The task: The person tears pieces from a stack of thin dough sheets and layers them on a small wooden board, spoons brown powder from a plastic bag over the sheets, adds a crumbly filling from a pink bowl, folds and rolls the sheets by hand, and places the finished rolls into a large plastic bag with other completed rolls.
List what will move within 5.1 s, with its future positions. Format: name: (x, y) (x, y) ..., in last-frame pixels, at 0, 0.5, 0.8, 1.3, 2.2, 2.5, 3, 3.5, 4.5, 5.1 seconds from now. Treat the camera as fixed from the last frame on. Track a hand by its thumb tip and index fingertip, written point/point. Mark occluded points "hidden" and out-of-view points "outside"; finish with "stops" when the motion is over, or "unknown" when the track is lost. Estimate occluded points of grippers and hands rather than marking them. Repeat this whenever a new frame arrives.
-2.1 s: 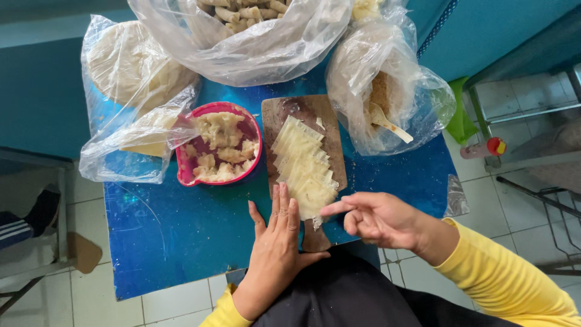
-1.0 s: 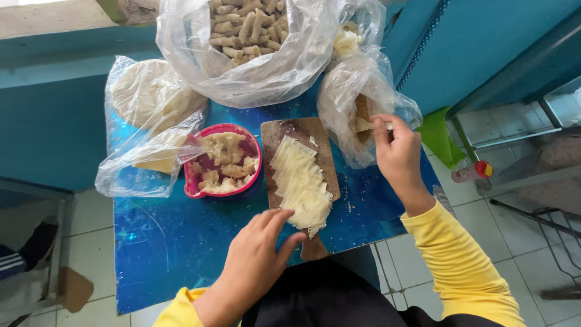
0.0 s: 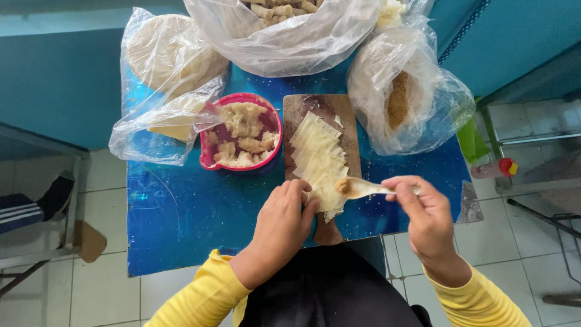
small cream plastic spoon: (368, 188) (351, 194) (348, 194) (361, 189) (408, 119) stops
left hand: (314, 203)/(306, 193) (314, 197)/(309, 185) (317, 199)/(313, 177) (320, 199)/(317, 178) (324, 190)/(330, 171) (325, 191)/(331, 172) (320, 195)/(330, 180) (329, 205)/(326, 188) (318, 196)/(323, 186) (319, 190)/(325, 184)
right hand: (404, 184)/(390, 184) (371, 204)/(366, 200) (368, 208)/(362, 204) (394, 183)/(382, 181) (349, 198)/(354, 190) (344, 198)/(351, 195) (342, 195)/(347, 185) (337, 193)/(338, 187) (336, 194)/(331, 182) (336, 190)/(331, 178)

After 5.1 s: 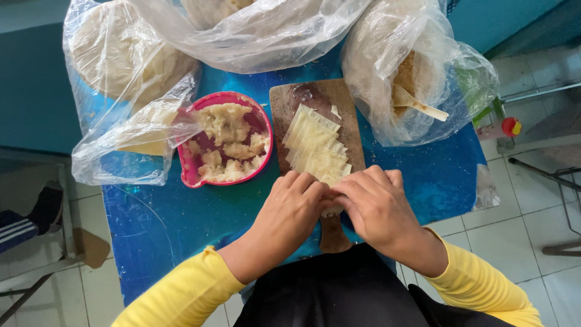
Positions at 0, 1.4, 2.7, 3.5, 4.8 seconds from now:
thin pale dough wrapper: (332, 202) (320, 190) (341, 195) (356, 218) hidden
left hand: (321, 202)/(328, 195) (311, 194)/(311, 167) (337, 205)/(338, 184) (357, 223)/(351, 205) (332, 175)/(326, 164)
right hand: (341, 200)/(335, 189) (340, 192)/(322, 169) (356, 201)/(351, 184) (374, 227)/(377, 217) (432, 92)/(427, 89)

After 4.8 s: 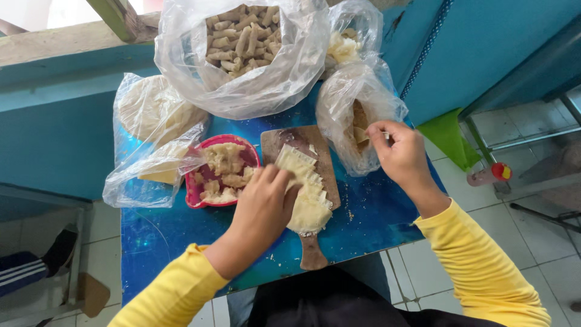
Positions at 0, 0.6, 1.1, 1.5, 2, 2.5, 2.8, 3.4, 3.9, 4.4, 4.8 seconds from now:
small cream plastic spoon: (369, 134) (389, 159) (322, 208) (323, 208) (362, 183) (368, 146) stops
left hand: (296, 186)/(291, 178) (287, 220)/(276, 213) (284, 219)/(278, 212) (284, 217)/(278, 213) (288, 216)/(286, 210) (290, 214)/(293, 198) (295, 215)/(296, 203) (291, 217)/(297, 204) (291, 227)/(296, 216) (295, 215)/(294, 211) (288, 211)/(294, 206)
right hand: (372, 129)/(371, 127) (416, 154)/(407, 154) (333, 219)/(329, 214) (331, 221)/(327, 215) (383, 182)/(375, 186) (336, 191)/(345, 182) (321, 217)/(324, 211) (320, 217)/(328, 200) (315, 225)/(307, 212) (310, 210)/(315, 209) (309, 206)/(306, 200)

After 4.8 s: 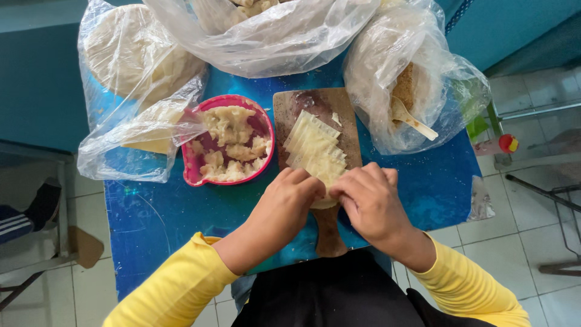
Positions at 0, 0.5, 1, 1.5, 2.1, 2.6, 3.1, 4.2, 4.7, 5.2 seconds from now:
thin pale dough wrapper: (326, 196) (324, 193) (326, 195) (323, 189) (321, 186) (319, 182) (313, 182) (356, 195) (297, 216) (233, 219)
left hand: (311, 198)/(319, 193) (309, 196)/(317, 190) (307, 205)/(318, 191) (306, 195)/(315, 184) (305, 195)/(313, 183) (302, 193)/(311, 181) (307, 191)/(303, 175) (362, 208)/(358, 185) (301, 225)/(296, 206) (228, 226)/(227, 202)
right hand: (337, 194)/(335, 187) (336, 192)/(330, 186) (337, 195)/(329, 187) (334, 187)/(327, 180) (328, 183)/(324, 180) (331, 180)/(323, 173) (336, 187)/(319, 165) (372, 210)/(372, 197) (322, 236)/(306, 212) (259, 181)/(250, 172)

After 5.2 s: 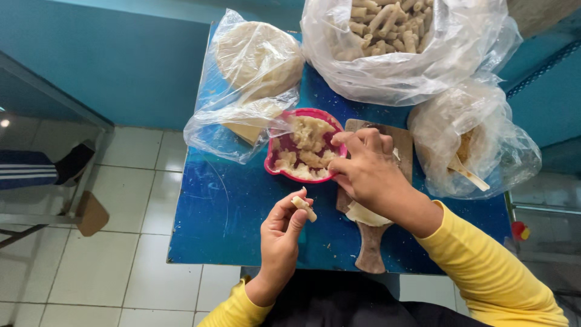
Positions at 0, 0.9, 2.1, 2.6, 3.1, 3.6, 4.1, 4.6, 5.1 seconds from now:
small cream plastic spoon: (467, 173) (467, 173) (467, 173) (467, 173) (467, 173) (472, 169) (472, 162) (483, 164) (471, 161)
thin pale dough wrapper: (304, 208) (301, 210) (301, 215) (307, 214) (351, 225) (392, 233) hidden hidden hidden
left hand: (303, 211)/(304, 191) (299, 213)/(293, 189) (298, 219)/(290, 187) (304, 217)/(297, 186) (348, 229)/(347, 196) (388, 233)/(389, 205) (413, 32)/outside (383, 206)/(374, 197) (369, 215)/(359, 204)
right hand: (337, 181)/(333, 171) (337, 225)/(303, 205) (339, 226)/(307, 207) (382, 217)/(366, 197) (487, 186)/(502, 176) (488, 186)/(498, 173) (502, 166)/(496, 161) (531, 170)/(519, 165) (508, 163)/(497, 159)

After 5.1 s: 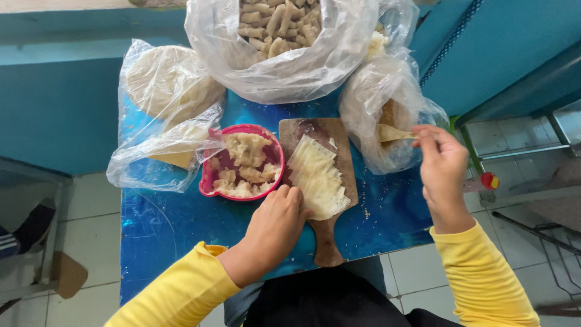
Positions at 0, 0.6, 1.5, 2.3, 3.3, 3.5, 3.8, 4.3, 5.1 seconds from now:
small cream plastic spoon: (398, 134) (388, 173) (385, 170) (395, 143) stops
left hand: (309, 212)/(297, 204) (308, 209)/(303, 197) (310, 203)/(311, 187) (315, 202)/(319, 187) (310, 217)/(323, 200) (308, 216)/(322, 201) (308, 216)/(320, 203) (318, 213)/(321, 199) (314, 201)/(316, 198)
right hand: (423, 130)/(415, 129) (427, 174)/(419, 169) (413, 189)/(405, 186) (343, 201)/(348, 198) (331, 203)/(337, 192) (333, 197)/(330, 177) (345, 189)/(336, 181) (342, 210)/(332, 196) (338, 207)/(334, 197)

